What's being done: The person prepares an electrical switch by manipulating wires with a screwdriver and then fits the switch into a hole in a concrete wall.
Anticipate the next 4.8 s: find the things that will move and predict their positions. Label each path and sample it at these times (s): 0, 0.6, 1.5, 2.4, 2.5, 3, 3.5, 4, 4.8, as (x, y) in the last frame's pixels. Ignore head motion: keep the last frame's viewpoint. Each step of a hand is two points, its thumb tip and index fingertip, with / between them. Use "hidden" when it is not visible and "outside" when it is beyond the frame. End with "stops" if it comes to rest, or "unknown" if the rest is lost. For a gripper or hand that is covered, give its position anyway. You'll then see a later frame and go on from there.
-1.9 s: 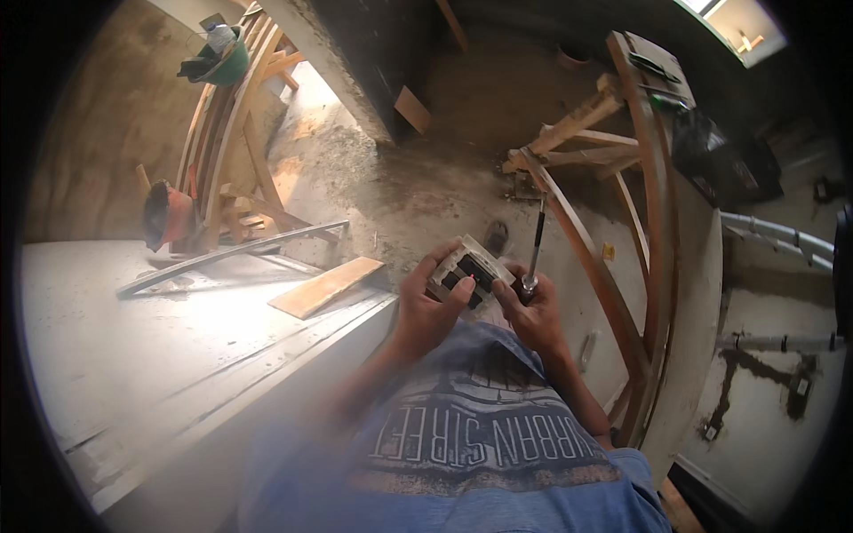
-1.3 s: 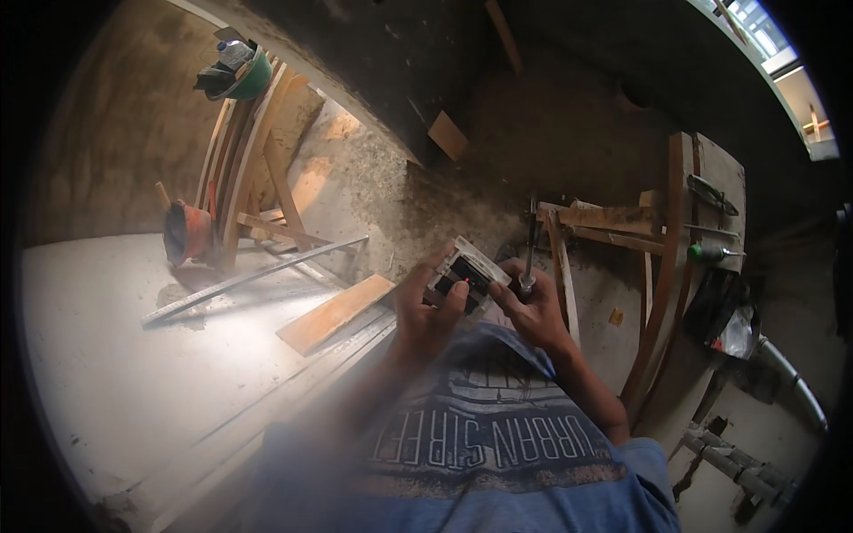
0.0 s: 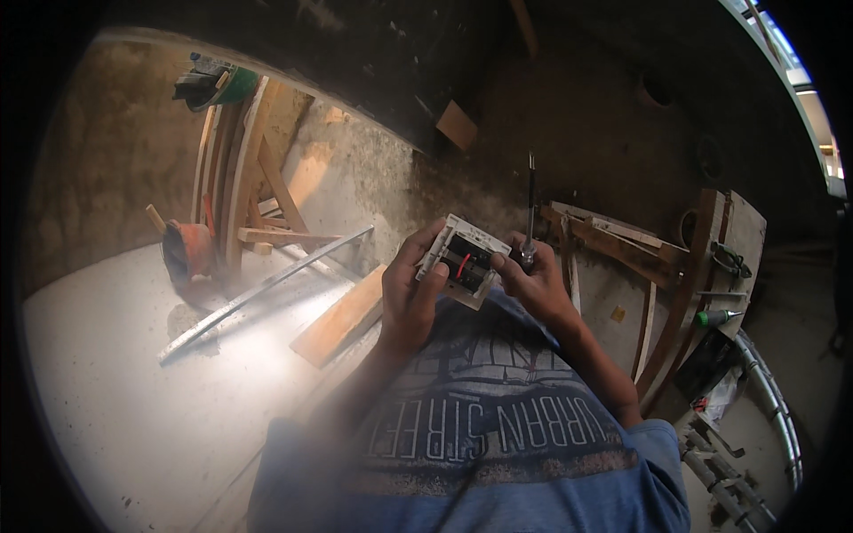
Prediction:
white electrical switch with red jumper wire: (464, 261) (464, 268) (464, 283) (485, 277) (490, 273) (466, 184) (433, 56) (423, 28) outside
clear-handled tester screwdriver: (530, 211) (525, 210) (500, 216) (516, 216) (516, 213) (587, 159) (582, 51) outside (466, 1)
left hand: (440, 266)/(440, 226) (442, 274)/(436, 230) (455, 289)/(445, 253) (480, 278)/(466, 248) (485, 273)/(471, 245) (449, 175)/(449, 163) (415, 59)/(413, 44) (415, 27)/(408, 19) outside
right hand: (490, 260)/(492, 263) (488, 264)/(489, 266) (481, 271)/(478, 266) (505, 267)/(503, 260) (512, 263)/(508, 254) (571, 197)/(561, 197) (535, 70)/(533, 80) (472, 18)/(472, 22) (437, 3)/outside

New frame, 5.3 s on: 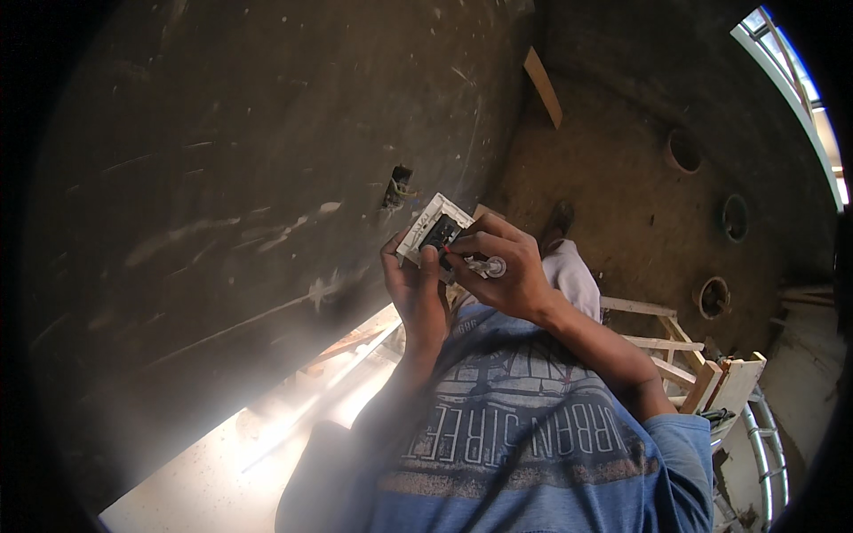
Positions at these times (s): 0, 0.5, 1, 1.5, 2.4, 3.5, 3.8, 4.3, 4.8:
white electrical switch with red jumper wire: (439, 232) (432, 236) (423, 239) (421, 238) (423, 233) (430, 242) (428, 237) stops
clear-handled tester screwdriver: (488, 266) (454, 268) (434, 281) (408, 278) (397, 320) (387, 327) (389, 326) (383, 347) (388, 349)
left hand: (428, 250)/(411, 230) (421, 253)/(405, 233) (424, 259)/(391, 240) (420, 255)/(391, 241) (398, 251)/(388, 225) (398, 259)/(394, 227) (406, 260)/(387, 231) (399, 254)/(400, 220) (394, 255)/(394, 220)
right hand: (458, 267)/(457, 250) (451, 277)/(446, 251) (449, 277)/(441, 254) (445, 277)/(439, 253) (449, 305)/(428, 249) (450, 316)/(426, 267) (448, 296)/(434, 266) (444, 320)/(411, 257) (445, 325)/(405, 267)

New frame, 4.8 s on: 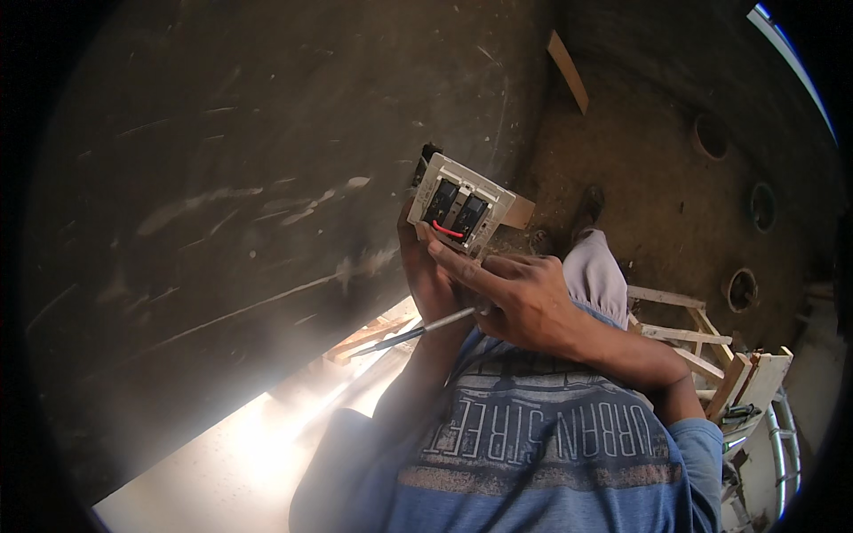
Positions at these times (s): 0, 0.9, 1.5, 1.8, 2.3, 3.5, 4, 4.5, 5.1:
white electrical switch with red jumper wire: (460, 207) (441, 214) (440, 221) (434, 227) (438, 219) (453, 218) (453, 211) (447, 211) (445, 214)
clear-handled tester screwdriver: (417, 330) (429, 312) (435, 340) (432, 354) (419, 351) (508, 190) (504, 222) (528, 218) (549, 273)
left hand: (424, 231)/(423, 197) (426, 246)/(402, 219) (431, 252)/(397, 227) (430, 261)/(381, 228) (412, 248)/(395, 215) (444, 252)/(404, 220) (432, 233)/(412, 206) (424, 227)/(418, 204) (419, 231)/(417, 209)
right hand: (477, 306)/(436, 242) (469, 271)/(456, 234) (472, 281)/(450, 247) (477, 296)/(449, 261) (486, 317)/(440, 247) (473, 256)/(482, 242) (484, 247)/(484, 227) (470, 250)/(464, 233) (472, 270)/(462, 250)

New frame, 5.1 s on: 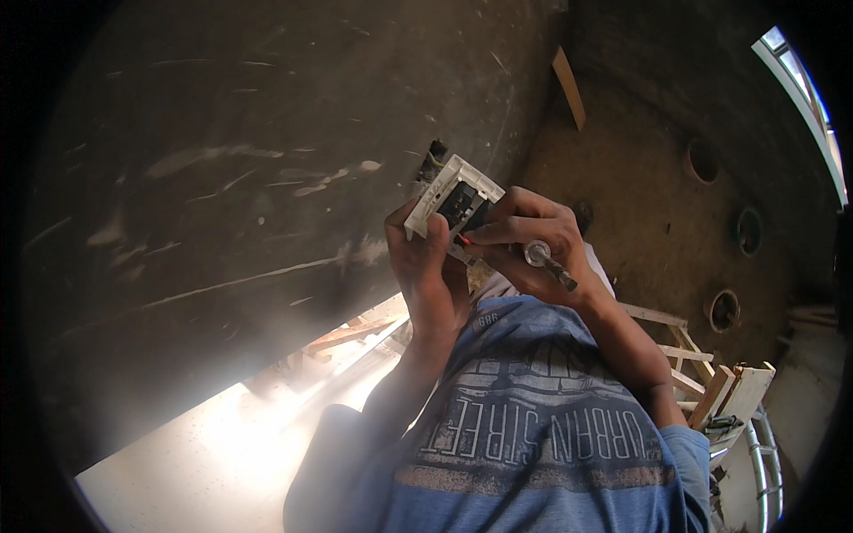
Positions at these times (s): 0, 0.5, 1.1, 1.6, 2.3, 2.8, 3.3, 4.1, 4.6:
white electrical switch with red jumper wire: (456, 204) (452, 214) (469, 219) (481, 221) (471, 221) (468, 235) (464, 242) (469, 240) (464, 246)
clear-handled tester screwdriver: (553, 268) (601, 173) (558, 144) (608, 198) (599, 206) (460, 152) (424, 164) (441, 190) (435, 182)
left hand: (429, 218)/(426, 198) (448, 227)/(412, 208) (483, 218)/(450, 193) (465, 208)/(455, 189) (445, 222)/(443, 202) (445, 230)/(448, 220) (443, 238)/(444, 228) (446, 236)/(452, 223) (441, 243)/(445, 230)
right hand: (477, 260)/(471, 239) (514, 215)/(497, 222) (512, 234)/(504, 250) (525, 238)/(526, 232) (521, 228)/(522, 241) (481, 175)/(473, 161) (477, 168)/(460, 152) (472, 175)/(461, 161) (473, 174)/(459, 152)

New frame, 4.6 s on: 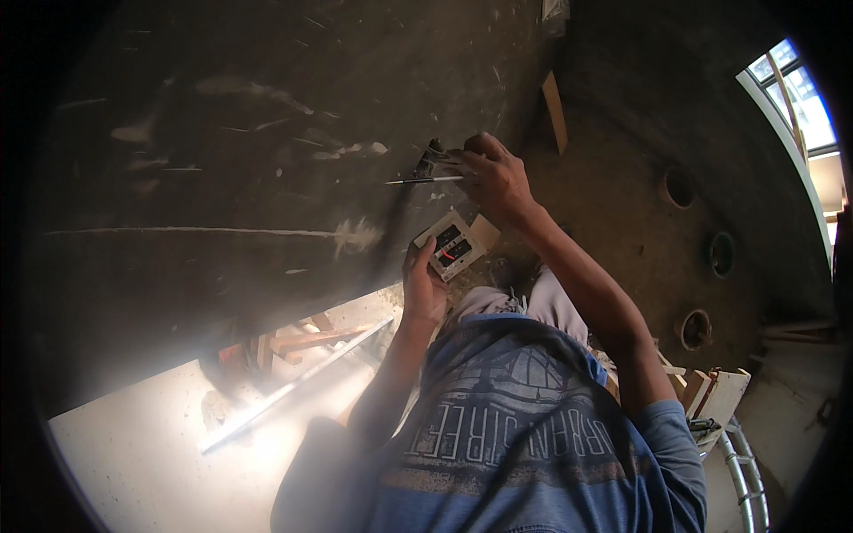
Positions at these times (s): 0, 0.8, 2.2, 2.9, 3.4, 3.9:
white electrical switch with red jumper wire: (449, 245) (449, 253) (444, 256) (449, 254) (451, 210) hidden
clear-handled tester screwdriver: (428, 180) (491, 122) (497, 156) (490, 102) (475, 141) (424, 179)
left hand: (428, 240)/(432, 229) (428, 246)/(435, 236) (417, 247)/(430, 241) (428, 249)/(433, 237) (460, 214)/(434, 159) (473, 205)/(453, 168)
right hand: (464, 175)/(453, 153) (451, 166)/(456, 152) (466, 181)/(471, 157) (476, 145)/(470, 139) (464, 168)/(462, 160) (446, 195)/(442, 188)

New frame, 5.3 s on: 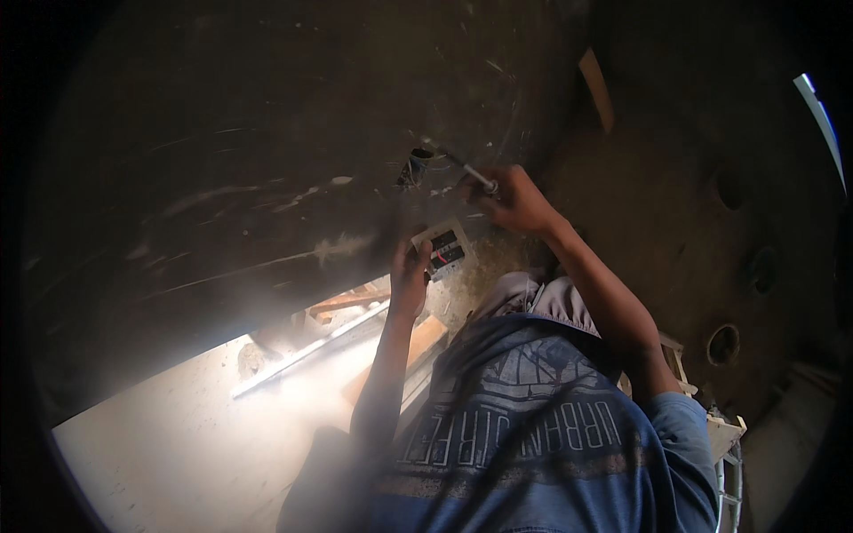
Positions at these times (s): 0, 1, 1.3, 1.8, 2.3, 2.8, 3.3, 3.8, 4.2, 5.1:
white electrical switch with red jumper wire: (443, 251) (456, 202) (460, 204) (461, 199) (462, 197) (455, 197) stops
clear-handled tester screwdriver: (457, 161) (510, 186) (515, 189) (511, 188) (515, 187) (504, 190) (512, 180) (513, 187) (514, 189) (518, 192)
left hand: (428, 241)/(424, 224) (427, 202)/(438, 193) (431, 200)/(444, 191) (434, 199)/(446, 187) (435, 196)/(449, 183) (430, 196)/(448, 184) (424, 204)/(431, 198) (431, 205)/(435, 202) stops
right hand: (471, 190)/(472, 184) (468, 213)/(473, 202) (473, 213)/(477, 202) (471, 211)/(476, 198) (473, 211)/(478, 199) (462, 213)/(470, 199) (472, 211)/(476, 199) (470, 215)/(477, 202) stops

